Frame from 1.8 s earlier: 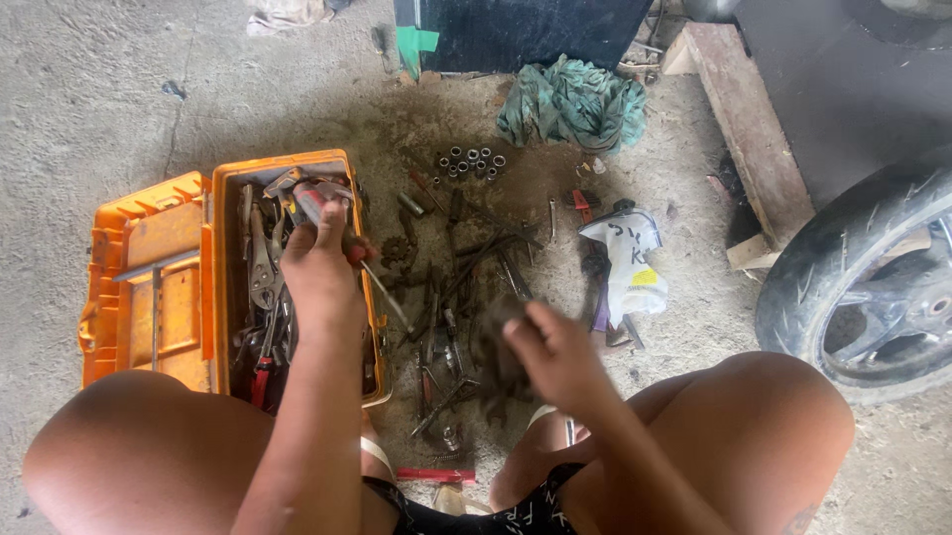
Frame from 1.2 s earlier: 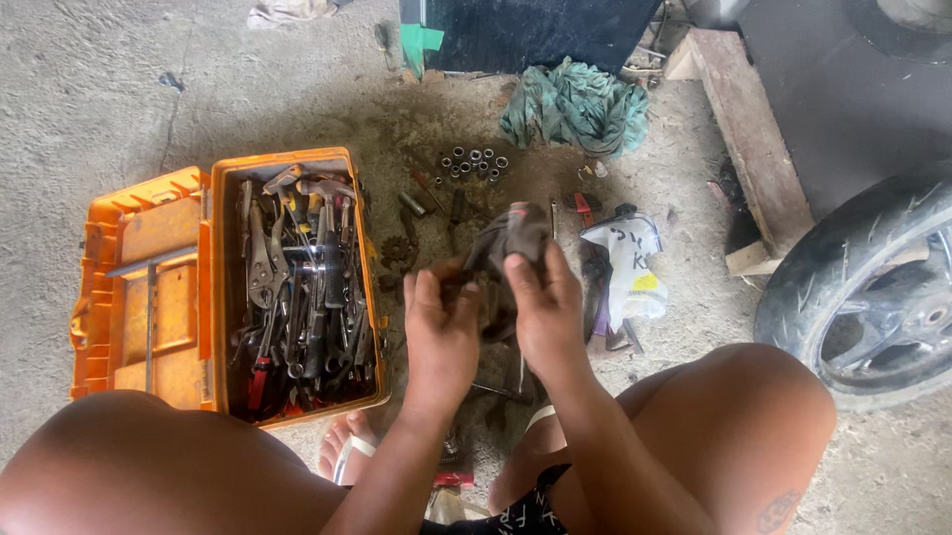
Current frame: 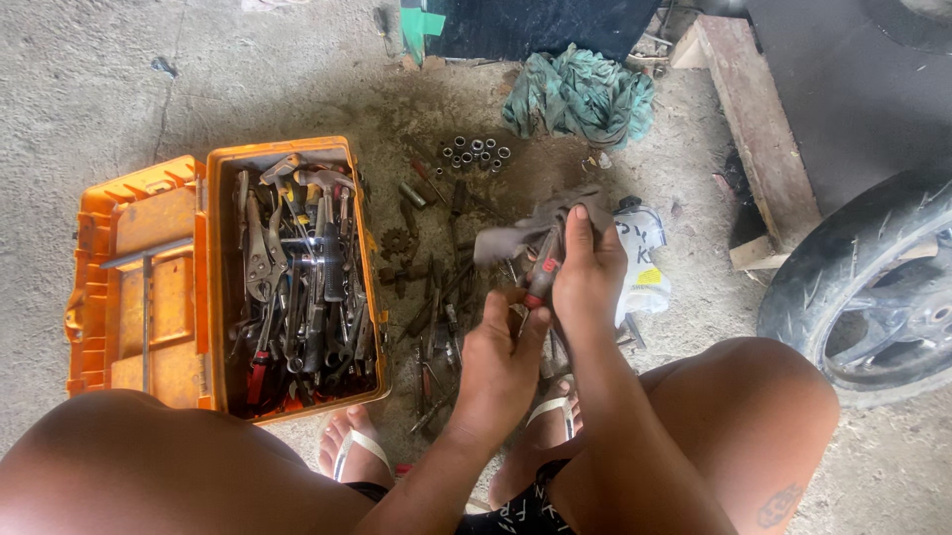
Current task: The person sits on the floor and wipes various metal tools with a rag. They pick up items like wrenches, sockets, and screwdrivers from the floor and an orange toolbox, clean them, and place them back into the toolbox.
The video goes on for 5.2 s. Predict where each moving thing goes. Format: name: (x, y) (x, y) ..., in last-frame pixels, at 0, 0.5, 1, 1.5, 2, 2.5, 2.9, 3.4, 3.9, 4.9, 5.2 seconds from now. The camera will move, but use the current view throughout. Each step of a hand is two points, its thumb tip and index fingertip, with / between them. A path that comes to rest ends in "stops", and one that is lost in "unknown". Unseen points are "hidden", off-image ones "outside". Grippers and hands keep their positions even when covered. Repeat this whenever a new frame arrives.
red and grey screwdriver: (537, 288) (538, 272) (526, 293) (495, 267) (496, 256) (425, 286) (395, 277) (258, 313) (247, 354) stops
grey-brown rag: (538, 238) (536, 255) (547, 240) (554, 255) (500, 268) (463, 307) (474, 292) (410, 296) (420, 291) (529, 274) (537, 263)
socket wrench bar with chrome socket: (439, 409) (439, 409) (439, 409) (439, 409) (439, 409) (439, 409) (439, 409) (439, 409) (439, 409) (437, 397) (443, 389)
left hand: (531, 315)/(525, 301) (525, 306)/(534, 304) (511, 307)/(532, 328) (489, 301)/(505, 310) (494, 299)/(489, 286) (428, 247)/(432, 255) (366, 235)/(357, 239) (249, 321)/(246, 322) (297, 357)/(272, 359) (449, 425)/(444, 415) (470, 417)/(457, 418)
right hand: (571, 217)/(559, 217) (565, 221)/(556, 221) (557, 235)/(554, 222) (575, 233)/(555, 236) (495, 274)/(484, 269) (450, 327)/(448, 339) (467, 310)/(463, 297) (413, 299)/(411, 291) (427, 293)/(422, 284) (552, 267)/(528, 274) (561, 260)/(533, 262)

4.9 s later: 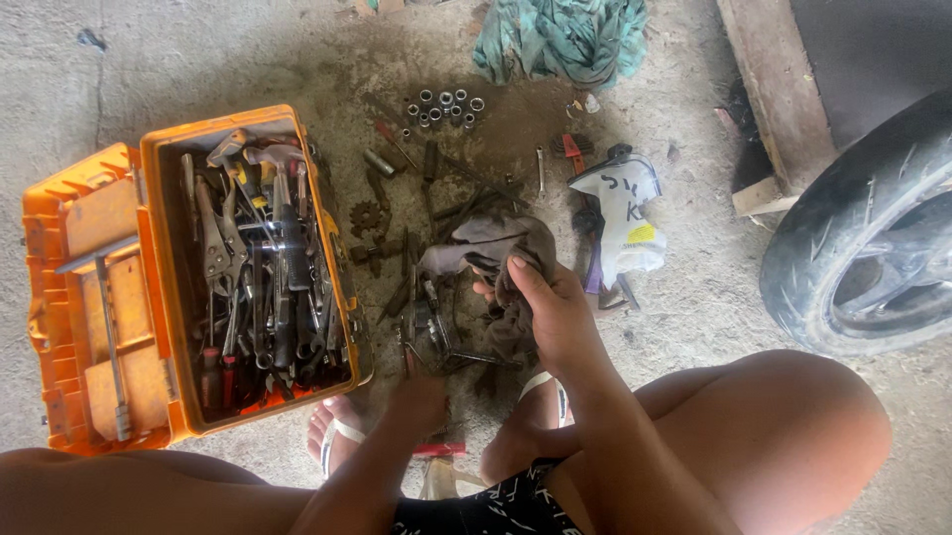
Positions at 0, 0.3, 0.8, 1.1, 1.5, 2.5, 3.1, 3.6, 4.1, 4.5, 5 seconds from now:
grey-brown rag: (494, 265) (501, 253) (488, 268) (484, 272) (467, 278) (505, 292) (471, 312) (499, 305) (482, 317) (475, 319) (474, 323)
socket wrench bar with chrome socket: (421, 380) (425, 376) (432, 331) (453, 316) (443, 319) (448, 325) (415, 348) (419, 356) (402, 367) (415, 384) (413, 389)
left hand: (436, 406)/(433, 396) (455, 400)/(443, 401) (446, 318)/(455, 324) (466, 312)/(473, 314) (461, 330)/(446, 292) (492, 345)/(465, 292) (417, 285)/(435, 312) (436, 300)/(456, 311) (372, 266)/(399, 312) (402, 276)/(420, 327) (404, 278)/(415, 331)
right hand: (518, 257)/(494, 263) (527, 250)/(498, 250) (489, 276)/(479, 298) (482, 292)/(475, 285) (474, 310)/(472, 262) (509, 268)/(492, 257) (459, 317)/(460, 270) (474, 312)/(479, 280) (521, 297)/(469, 284) (480, 307)/(479, 277) (481, 307)/(476, 286)

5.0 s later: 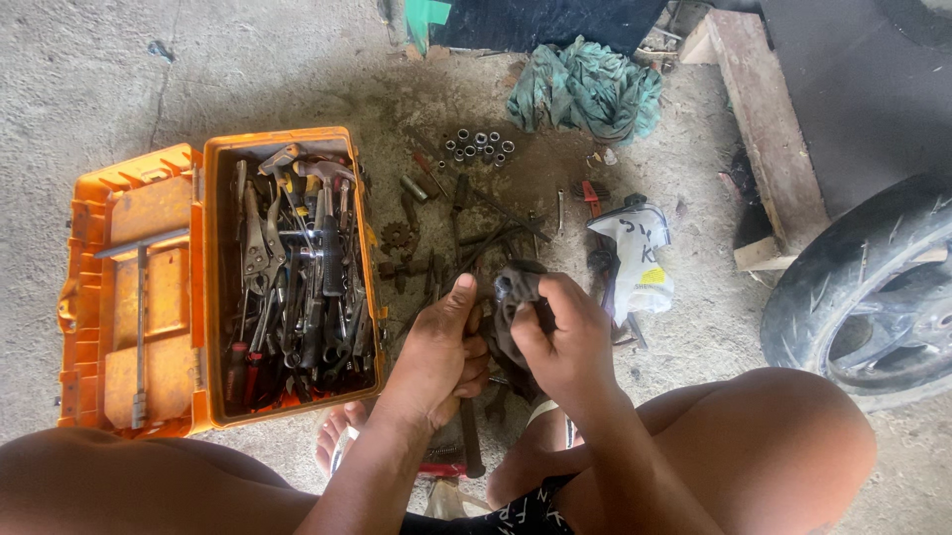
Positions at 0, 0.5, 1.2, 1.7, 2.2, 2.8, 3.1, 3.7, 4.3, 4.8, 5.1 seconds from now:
grey-brown rag: (521, 320) (522, 315) (511, 321) (512, 309) (532, 309) (520, 309) (508, 305) (550, 309) (523, 310) (507, 325) (518, 327)
socket wrench bar with chrome socket: (470, 369) (471, 369) (467, 364) (475, 374) (485, 373) (485, 373) (478, 370) (481, 376) (481, 378) (448, 289) (495, 290)
left hand: (462, 274)/(467, 322) (475, 278)/(480, 325) (469, 276)/(493, 311) (471, 277)/(488, 322) (479, 276)/(493, 321) (478, 274)/(490, 314) (461, 270)/(485, 305) (461, 268)/(479, 304) (470, 273)/(495, 299) (450, 268)/(464, 278) (505, 319)/(515, 290)
right hand: (528, 306)/(525, 286) (535, 305)/(539, 303) (532, 301)/(521, 288) (519, 291)/(514, 280) (562, 263)/(539, 263) (542, 282)/(525, 282) (503, 302)/(497, 294) (595, 272)/(550, 268) (514, 300)/(509, 294) (541, 294)/(503, 291) (525, 289)/(503, 278)

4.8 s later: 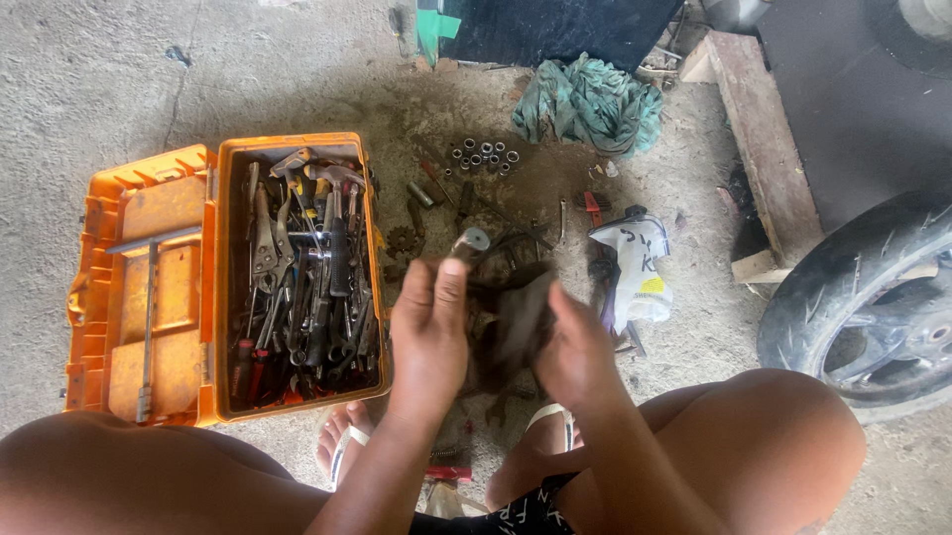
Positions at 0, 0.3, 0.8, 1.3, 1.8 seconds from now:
grey-brown rag: (513, 327) (524, 329) (506, 376) (483, 377) (474, 340)
socket wrench bar with chrome socket: (458, 290) (503, 292) (503, 302) (478, 312) (463, 304)
left hand: (460, 269)/(474, 279) (513, 320)/(522, 292) (513, 302)/(505, 278) (474, 274)/(477, 285) (442, 256)/(456, 277)
right hand: (547, 297)/(510, 294) (532, 292)/(510, 281) (546, 290)/(529, 333) (489, 321)/(498, 275) (481, 306)/(476, 301)

